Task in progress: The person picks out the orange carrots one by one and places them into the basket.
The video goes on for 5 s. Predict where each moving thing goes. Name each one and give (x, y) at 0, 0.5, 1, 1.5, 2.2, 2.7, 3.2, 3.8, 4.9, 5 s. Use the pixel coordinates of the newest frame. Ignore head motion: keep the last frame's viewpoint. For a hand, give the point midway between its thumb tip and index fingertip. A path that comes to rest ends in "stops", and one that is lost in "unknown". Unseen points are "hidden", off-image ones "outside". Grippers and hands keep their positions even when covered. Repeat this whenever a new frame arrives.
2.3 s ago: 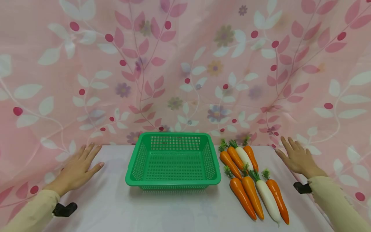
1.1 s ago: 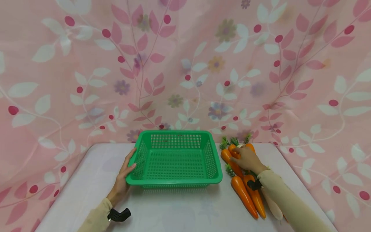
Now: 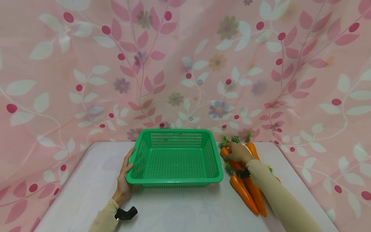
orange toy carrot: (228, 159) (227, 158) (229, 160) (225, 154) (220, 142) (208, 141) (190, 143) (175, 149) (158, 154) (157, 155)
right hand: (223, 152) (222, 152) (224, 152) (223, 144) (221, 130) (208, 131) (190, 134) (176, 138) (159, 143) (158, 144)

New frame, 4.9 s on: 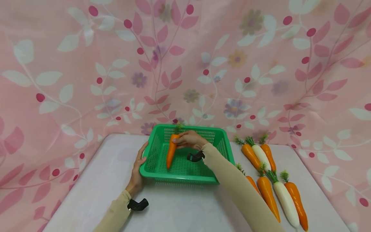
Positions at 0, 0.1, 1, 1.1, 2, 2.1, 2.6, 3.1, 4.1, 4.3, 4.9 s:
orange toy carrot: (172, 150) (170, 151) (165, 156) (164, 156) stops
right hand: (173, 139) (172, 140) (164, 146) (164, 147) (162, 148) (162, 148) (163, 147) (176, 141) (230, 128) (236, 132) (245, 144)

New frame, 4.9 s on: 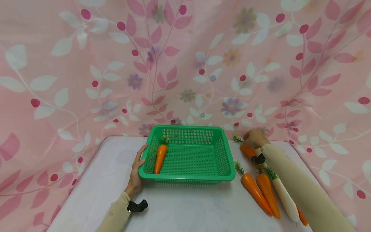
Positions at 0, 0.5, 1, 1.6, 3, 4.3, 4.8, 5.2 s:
orange toy carrot: (249, 153) (249, 153) (249, 153) (247, 154) (246, 154) (238, 138) (227, 135) (218, 135)
right hand: (242, 142) (244, 145) (244, 145) (241, 147) (239, 149) (235, 127) (225, 124) (216, 125)

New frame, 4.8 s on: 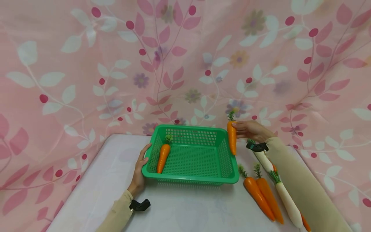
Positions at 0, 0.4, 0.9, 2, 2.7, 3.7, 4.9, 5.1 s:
orange toy carrot: (232, 137) (222, 137) (207, 141) (183, 149) (175, 153) (175, 158) stops
right hand: (230, 126) (220, 126) (206, 129) (182, 138) (175, 142) (174, 148) stops

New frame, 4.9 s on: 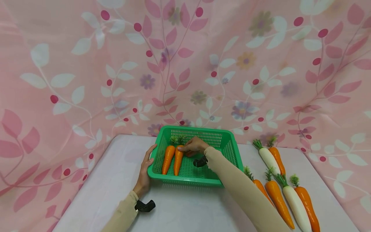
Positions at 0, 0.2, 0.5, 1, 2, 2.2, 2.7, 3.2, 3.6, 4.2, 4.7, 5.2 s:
large orange toy carrot: (261, 188) (261, 188) (261, 188) (261, 188) (261, 188) (261, 188) (261, 188) (261, 188) (261, 188) (277, 204) (276, 203) (270, 201)
right hand: (179, 151) (179, 150) (179, 150) (181, 151) (215, 143) (225, 143) (252, 158) (261, 177) (260, 187) (257, 186) (256, 185) (254, 183)

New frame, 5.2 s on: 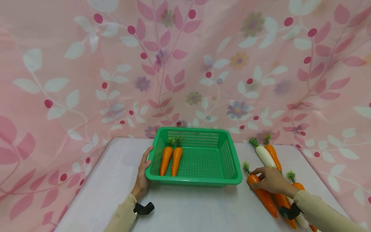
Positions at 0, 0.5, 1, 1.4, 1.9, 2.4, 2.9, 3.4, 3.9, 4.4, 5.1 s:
large orange toy carrot: (262, 195) (260, 188) (261, 175) (253, 165) (238, 156) (222, 152) (206, 153) (196, 154) (190, 158) (189, 159) (187, 160)
right hand: (251, 181) (256, 174) (260, 162) (253, 152) (236, 144) (222, 140) (206, 141) (196, 143) (191, 146) (190, 148) (187, 149)

